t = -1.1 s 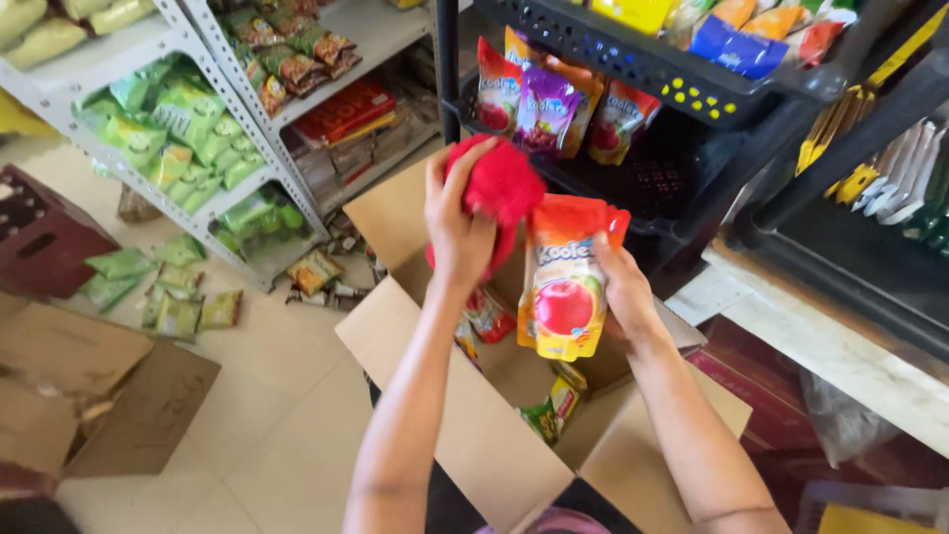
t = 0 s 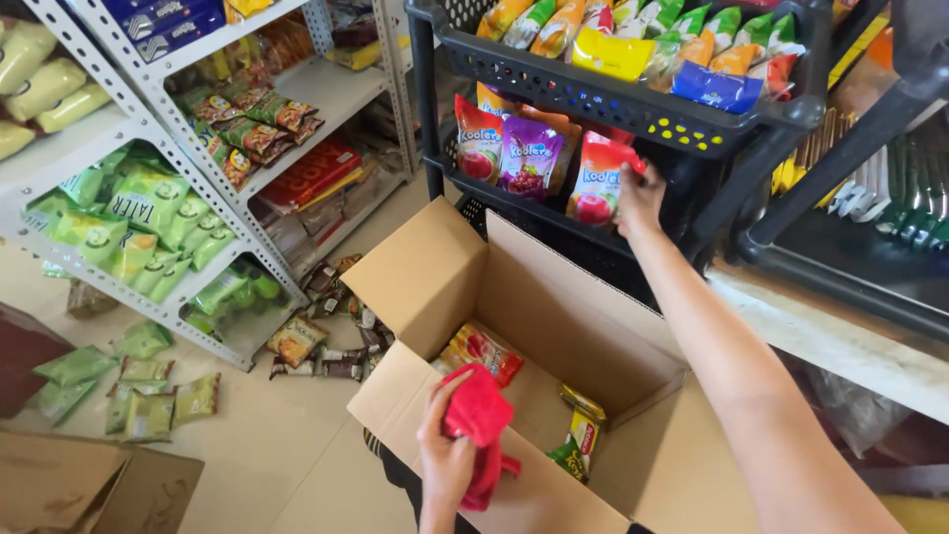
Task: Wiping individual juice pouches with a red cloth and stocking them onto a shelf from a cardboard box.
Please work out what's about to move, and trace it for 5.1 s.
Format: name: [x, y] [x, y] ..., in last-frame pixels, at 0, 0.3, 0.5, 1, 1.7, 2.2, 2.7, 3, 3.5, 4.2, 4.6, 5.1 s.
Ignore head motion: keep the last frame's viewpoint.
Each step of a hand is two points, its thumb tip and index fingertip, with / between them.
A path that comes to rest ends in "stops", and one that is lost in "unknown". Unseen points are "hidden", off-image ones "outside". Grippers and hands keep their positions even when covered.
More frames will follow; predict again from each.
red cloth: [479, 427] [438, 431] [435, 431] [422, 450] [383, 520] [386, 480] [560, 344] [555, 321] [598, 368] [555, 364] [542, 319] [642, 462]
red apple Koolers juice pouch: [486, 353] [486, 353] [486, 353] [486, 353] [486, 353] [509, 340] hidden hidden hidden [608, 327] [607, 331] [613, 323]
left hand: [486, 423]/[471, 378] [438, 421]/[421, 388] [432, 427]/[417, 392] [419, 442]/[402, 409] [354, 511]/[352, 502] [370, 477]/[339, 449] [577, 327]/[545, 290] [552, 329]/[520, 294] [609, 345]/[616, 315] [551, 357]/[545, 340] [524, 332]/[516, 281] [590, 457]/[673, 447]
right hand: [625, 166]/[632, 159] [591, 179]/[620, 167] [580, 210]/[600, 197] [579, 209]/[630, 187] [512, 388]/[506, 405] [519, 336]/[519, 339] [596, 349]/[576, 315] [626, 330]/[584, 353] [596, 323]/[568, 330] [610, 335]/[605, 315] [649, 302]/[594, 317] [637, 293]/[598, 306]

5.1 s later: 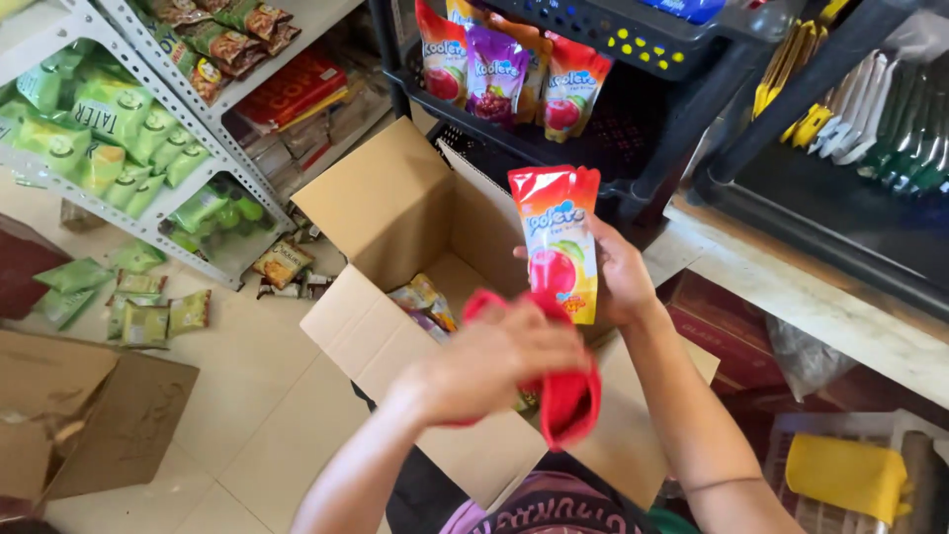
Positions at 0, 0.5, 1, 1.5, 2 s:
red cloth: [552, 378] [530, 399] [521, 349] [533, 255] [547, 244]
red apple Koolers juice pouch: [559, 243] [596, 225] [601, 219] [551, 214] [544, 322]
left hand: [502, 371]/[584, 365] [485, 382]/[556, 362] [504, 343]/[521, 312] [531, 243]/[542, 214] [545, 222]/[568, 198]
right hand: [586, 211]/[547, 225] [651, 183]/[576, 176] [631, 196]/[588, 171] [565, 260]/[583, 234] [562, 261]/[532, 261]

